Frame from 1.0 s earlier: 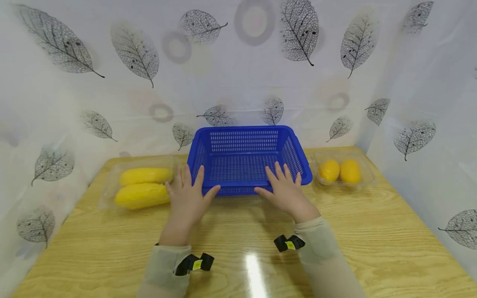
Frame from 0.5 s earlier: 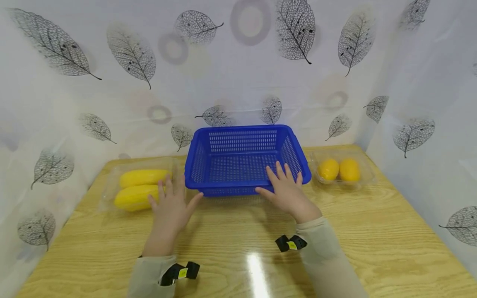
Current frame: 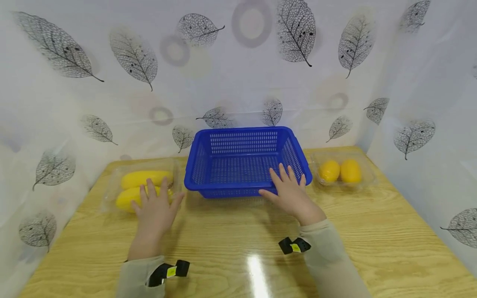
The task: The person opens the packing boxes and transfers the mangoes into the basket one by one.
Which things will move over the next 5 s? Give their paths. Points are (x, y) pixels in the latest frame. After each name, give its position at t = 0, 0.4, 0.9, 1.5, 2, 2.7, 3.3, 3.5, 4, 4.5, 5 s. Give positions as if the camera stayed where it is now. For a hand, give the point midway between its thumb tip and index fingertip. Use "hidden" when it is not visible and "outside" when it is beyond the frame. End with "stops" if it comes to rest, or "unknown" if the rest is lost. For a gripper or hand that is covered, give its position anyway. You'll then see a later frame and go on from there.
clear plastic clamshell box: (142, 188) (142, 188) (141, 190) (144, 201) (144, 211) (156, 229) (187, 239) (198, 239) (228, 236) (243, 230) (245, 229)
yellow mango: (147, 179) (147, 179) (147, 179) (149, 191) (149, 200) (159, 213) (189, 223) (199, 223) (227, 220) (239, 215) (242, 213)
yellow mango: (145, 199) (145, 199) (145, 199) (146, 214) (145, 224) (160, 240) (187, 250) (199, 250) (227, 246) (243, 241) (244, 237)
left hand: (173, 184) (168, 189) (168, 192) (166, 195) (169, 205) (177, 225) (208, 242) (222, 244) (251, 244) (244, 250) (202, 253)

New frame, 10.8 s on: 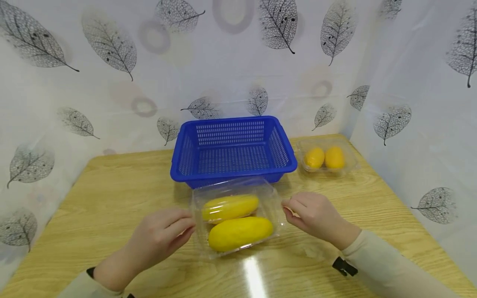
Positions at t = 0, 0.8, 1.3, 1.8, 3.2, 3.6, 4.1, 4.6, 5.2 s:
clear plastic clamshell box: (237, 218) (239, 215) (238, 218) (238, 218) (230, 232) (229, 231) (222, 234) (215, 236) (215, 241)
yellow mango: (230, 208) (234, 209) (234, 209) (234, 209) (231, 235) (230, 238) (230, 242) (232, 246) (234, 249)
yellow mango: (240, 233) (239, 235) (239, 235) (239, 235) (256, 255) (258, 255) (260, 254) (262, 256) (267, 256)
left hand: (193, 226) (181, 199) (182, 216) (186, 215) (175, 236) (165, 240) (146, 240) (136, 237) (179, 269)
right hand: (286, 207) (290, 200) (280, 218) (273, 233) (278, 215) (277, 212) (274, 207) (278, 211) (279, 211)

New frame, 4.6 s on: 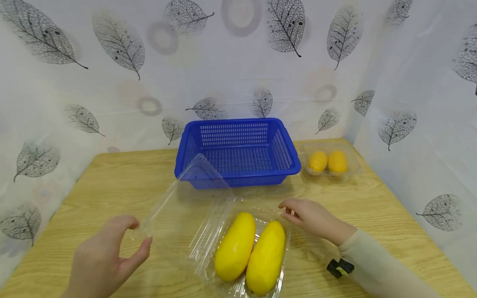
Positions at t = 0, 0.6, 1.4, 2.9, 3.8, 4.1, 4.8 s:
yellow mango: (236, 246) (238, 250) (237, 238) (234, 227) (236, 224) (235, 223) (232, 214)
yellow mango: (266, 257) (270, 257) (267, 235) (261, 228) stops
left hand: (143, 234) (184, 267) (201, 278) (245, 236) (241, 230) (238, 229) (234, 223)
right hand: (281, 212) (282, 213) (271, 195) (266, 192) stops

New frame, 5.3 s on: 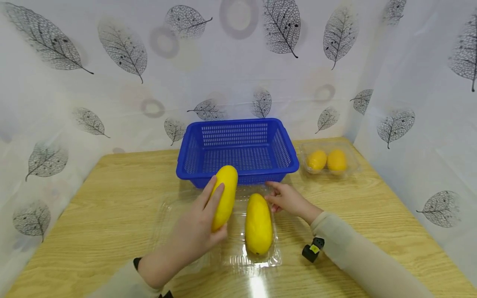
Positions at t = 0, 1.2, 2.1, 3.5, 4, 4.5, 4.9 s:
yellow mango: (223, 198) (206, 160) (202, 146) (205, 154) stops
left hand: (224, 205) (206, 162) (202, 145) (212, 148) (211, 153) (207, 153) (207, 152)
right hand: (265, 190) (265, 191) (285, 170) (286, 160) unknown

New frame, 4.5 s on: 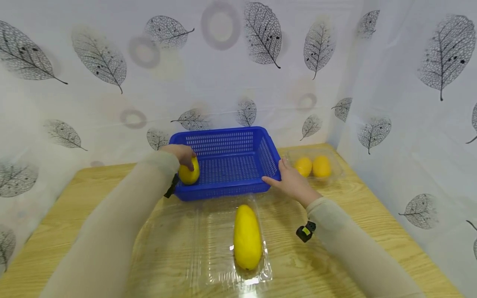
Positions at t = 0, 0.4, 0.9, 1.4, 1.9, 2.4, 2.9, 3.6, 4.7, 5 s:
yellow mango: (247, 238) (247, 238) (247, 238) (247, 238) (247, 238) (247, 238) (247, 238) (246, 237) (238, 234) (234, 234)
left hand: (192, 163) (191, 162) (191, 161) (193, 155) (195, 156) (228, 191) (240, 214) (259, 226) (248, 226) (246, 226)

